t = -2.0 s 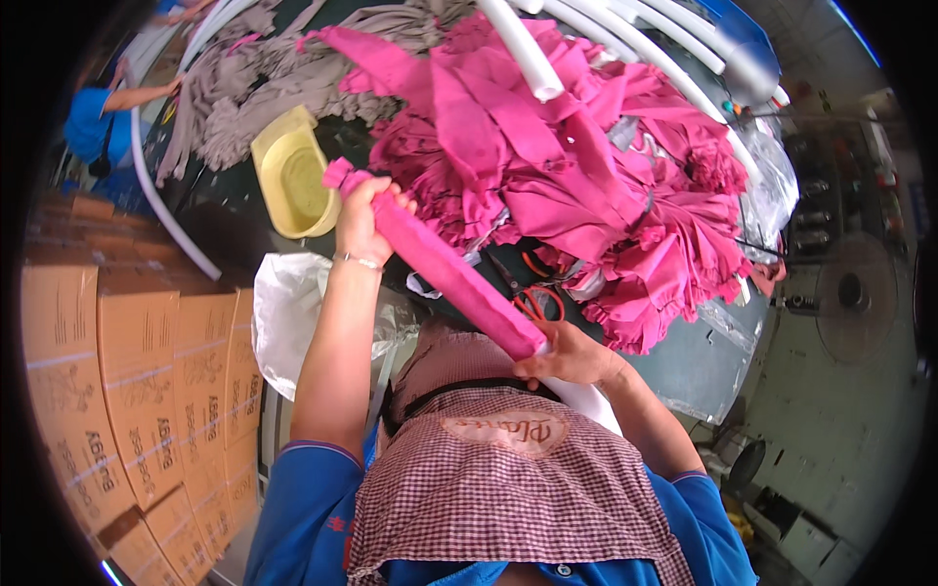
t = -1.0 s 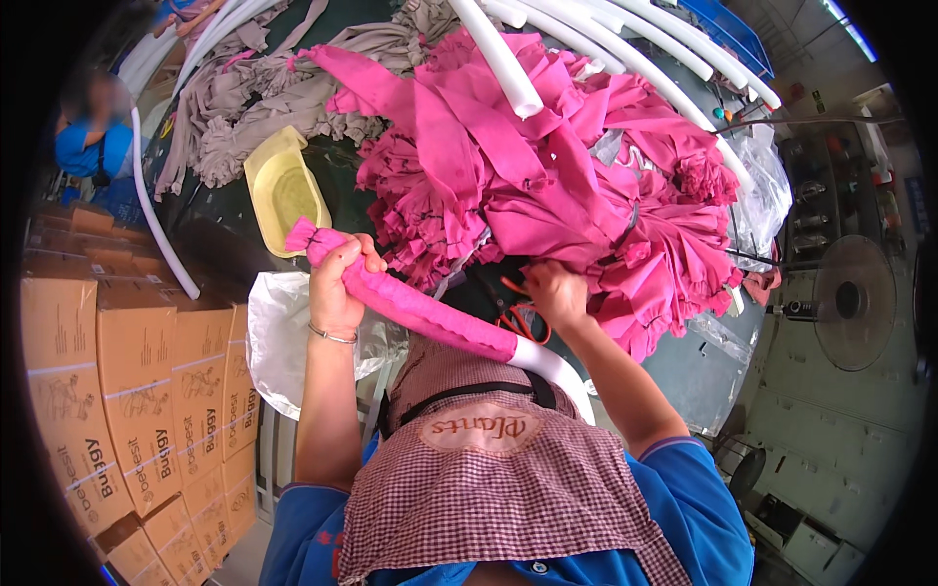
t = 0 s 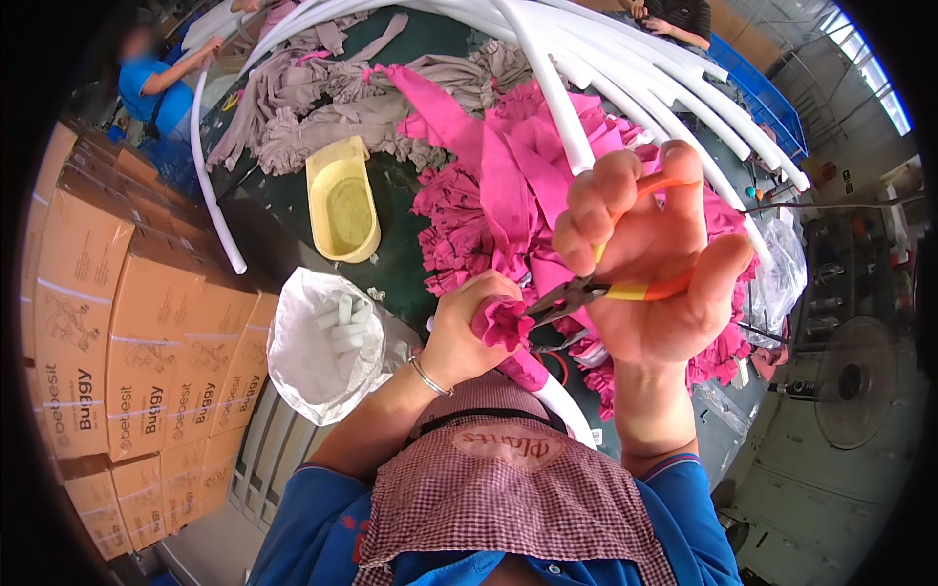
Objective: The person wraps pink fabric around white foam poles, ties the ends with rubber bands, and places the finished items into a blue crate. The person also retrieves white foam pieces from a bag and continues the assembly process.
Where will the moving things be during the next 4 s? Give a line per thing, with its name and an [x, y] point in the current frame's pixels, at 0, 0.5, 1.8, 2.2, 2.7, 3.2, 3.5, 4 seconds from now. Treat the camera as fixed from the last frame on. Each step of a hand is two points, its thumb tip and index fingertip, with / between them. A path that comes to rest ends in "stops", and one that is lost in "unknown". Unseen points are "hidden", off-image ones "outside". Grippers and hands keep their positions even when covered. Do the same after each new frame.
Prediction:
pink fabric sleeve: [510, 337] [513, 337] [464, 309] [503, 302] [506, 315] [511, 303] [512, 300] [519, 325]
white foam pole: [566, 410] [559, 410] [545, 415] [551, 429] [529, 457] [526, 462] [529, 455] [554, 492]
orange-handled pliers: [604, 281] [542, 285] [511, 307] [497, 341] stops
left hand: [522, 322]/[514, 303] [534, 332]/[519, 304] [475, 294]/[489, 290] [495, 218]/[494, 222] [499, 209]/[498, 214] [502, 181]/[504, 179] [496, 178]/[483, 180] [496, 185]/[493, 188]
right hand: [768, 250]/[674, 134] [598, 268]/[562, 203] [510, 338]/[528, 302] [494, 344]/[501, 338] [496, 365]/[494, 365] [504, 401]/[507, 392] [502, 383]/[504, 385] [521, 441]/[524, 444]

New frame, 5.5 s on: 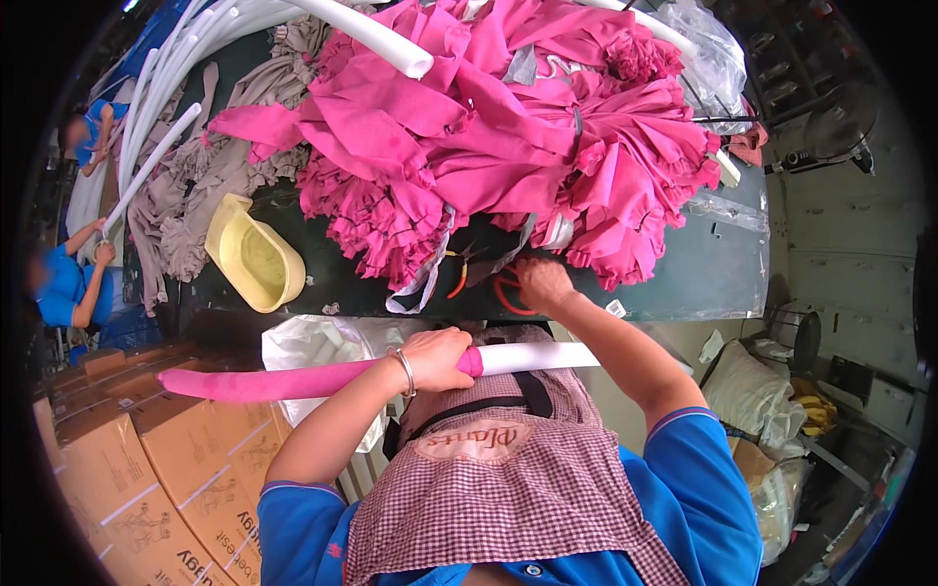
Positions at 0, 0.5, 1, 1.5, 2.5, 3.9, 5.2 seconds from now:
pink fabric sleeve: [315, 381] [394, 379] [412, 384] [421, 379] [368, 389] [421, 322] [453, 474]
white foam pole: [550, 356] [600, 331] [634, 339] [625, 333] [549, 278] [656, 191] [351, 273]
red-handled scissors: [514, 290] [595, 391] [561, 413] [552, 397] [517, 277] stops
left hand: [468, 381]/[467, 346] [510, 342]/[505, 344] [543, 356]/[540, 358] [551, 336]/[545, 342] [362, 250]/[382, 249] [424, 360]/[398, 338] [402, 456]/[367, 459]
right hand: [529, 289]/[532, 276] [577, 403]/[589, 374] [551, 418]/[543, 412] [535, 397]/[551, 404] [532, 279]/[502, 243] [472, 141]/[453, 152] [403, 450]/[371, 431]

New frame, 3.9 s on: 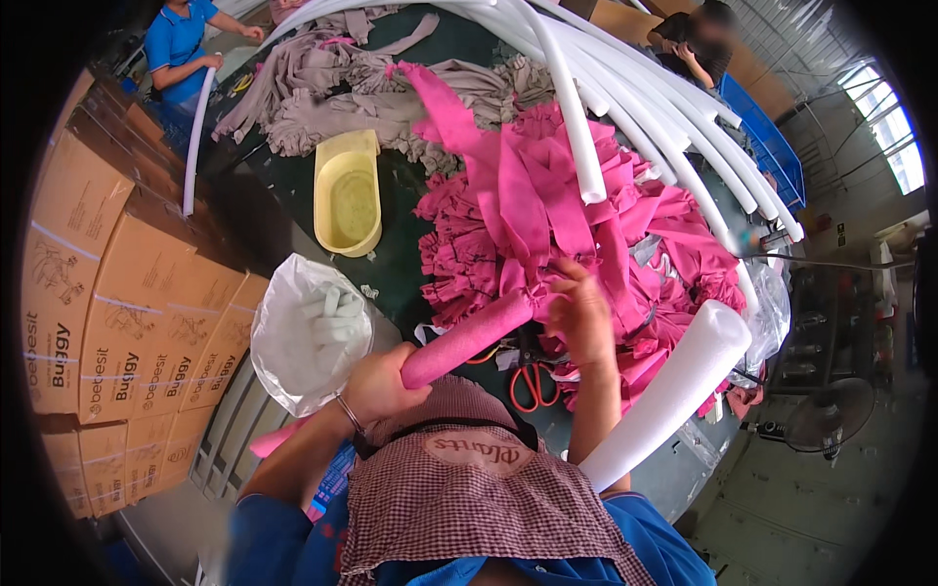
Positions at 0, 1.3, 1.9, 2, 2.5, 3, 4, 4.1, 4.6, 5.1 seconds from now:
pink fabric sleeve: [432, 360] [356, 489] [305, 535] hidden hidden hidden hidden hidden hidden hidden
white foam pole: [671, 393] [494, 308] [605, 330] [617, 334] [692, 397] [631, 351] [658, 352] [656, 351] [664, 356] [656, 355]
pink fabric sleeve: [472, 144] [472, 144] [472, 144] [472, 144] [462, 152] [416, 190] [403, 232] [403, 230] [399, 236] [400, 238]
left hand: [428, 391]/[418, 360] [351, 447]/[320, 427] [339, 503]/[321, 485] [330, 465]/[319, 452] [478, 219]/[478, 222] [426, 262]/[431, 260] [415, 292]/[415, 287] [419, 292]/[422, 286] [431, 299]/[426, 284] [439, 301]/[439, 290]
right hand: [589, 278]/[566, 271] [357, 444]/[345, 410] [479, 282]/[444, 297] [587, 269]/[517, 285] [630, 322]/[568, 306] [451, 278]/[457, 261] [456, 288]/[455, 292] [454, 284]/[451, 288] [443, 297]/[447, 298] [453, 297]/[463, 297]

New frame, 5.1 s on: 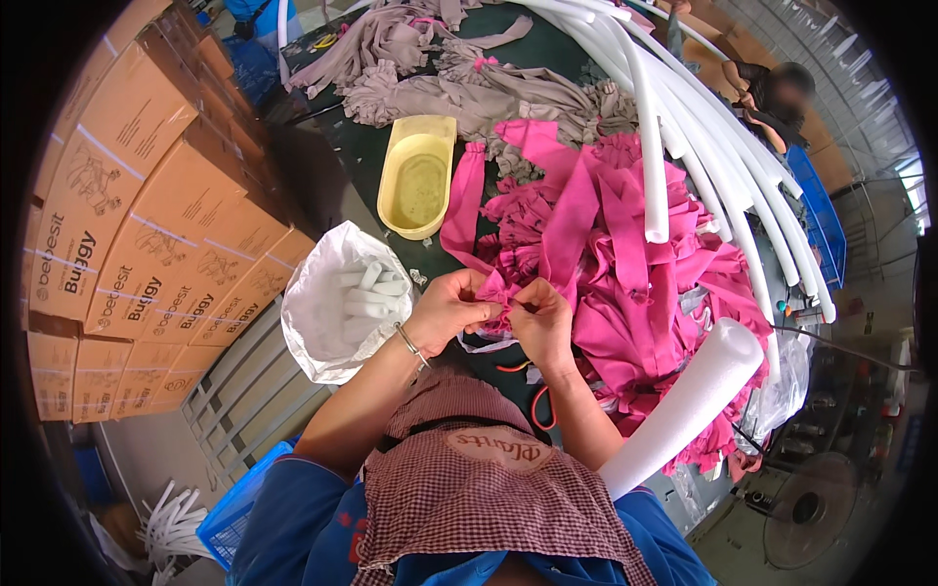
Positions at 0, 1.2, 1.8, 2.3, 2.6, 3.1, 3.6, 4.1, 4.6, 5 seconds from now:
white foam pole: [684, 406] [660, 380] [659, 378] [660, 390] [672, 416] [544, 381] [542, 373] [540, 378] [530, 393] [526, 365]
left hand: [495, 306]/[497, 296] [515, 293]/[511, 275] [530, 300]/[528, 288] [528, 296]/[528, 290] [496, 267]/[495, 266] [501, 284]/[504, 276] [492, 293]/[508, 277] [517, 289]/[507, 288] [518, 276]/[522, 287] [510, 256]/[510, 261]
right hand: [507, 305]/[518, 308] [524, 297]/[528, 290] [540, 297]/[548, 292] [543, 292]/[543, 285] [614, 335]/[584, 322] [519, 349]/[533, 300] [526, 319]/[521, 291] [520, 325]/[530, 286] [501, 320]/[519, 292] [500, 349]/[510, 335]

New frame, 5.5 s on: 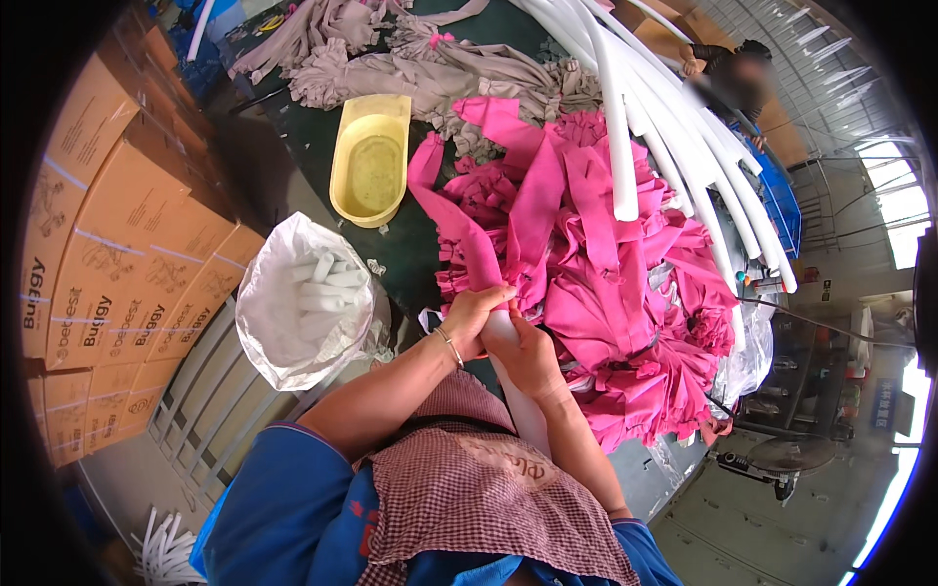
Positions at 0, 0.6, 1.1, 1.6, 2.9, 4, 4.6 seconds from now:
white foam pole: [519, 393] [542, 377] [536, 403] [562, 399] [520, 372] [538, 403] [567, 439]
pink fabric sleeve: [457, 223] [531, 215] [524, 227] [560, 196] [484, 207] [476, 233] [512, 266]
left hand: [510, 284]/[510, 285] [554, 250]/[552, 257] [553, 298]/[550, 301] [375, 194]/[377, 194] [507, 240]/[508, 244] [484, 163]/[467, 172] [529, 179]/[519, 177]
right hand: [487, 337]/[494, 326] [520, 337]/[531, 333] [524, 335]/[528, 332] [556, 320]/[549, 315] [488, 301]/[494, 300] [477, 323]/[483, 317] [509, 380]/[516, 350]

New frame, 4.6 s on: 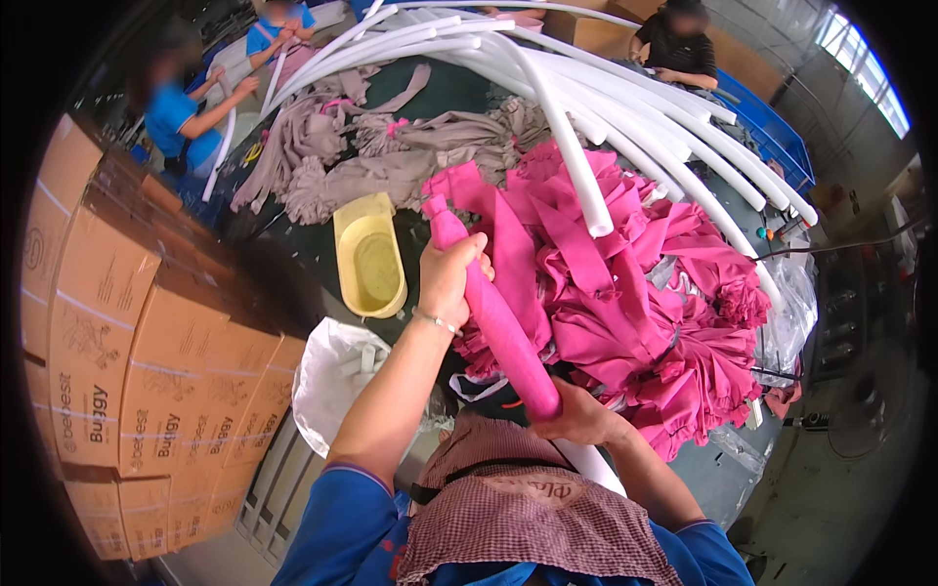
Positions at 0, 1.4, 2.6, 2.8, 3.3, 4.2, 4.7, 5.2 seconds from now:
white foam pole: [589, 461] [579, 468] [591, 477] [595, 477] [611, 479] [651, 520] [666, 534] [623, 548]
pink fabric sleeve: [495, 319] [502, 358] [570, 384] [573, 381] [607, 363] [619, 419] [630, 490] [545, 383]
left hand: [484, 239]/[477, 240] [483, 303]/[499, 310] [534, 378]/[542, 365] [530, 373]/[531, 366] [547, 350]/[544, 335] [598, 419]/[587, 411] [598, 491]/[590, 494] [551, 327]/[552, 317]
right hand: [523, 419]/[529, 391] [489, 388]/[493, 351] [570, 379]/[573, 361] [566, 377]/[569, 358] [600, 370]/[606, 346] [611, 441]/[633, 405] [643, 477]/[659, 479] [542, 428]/[563, 403]

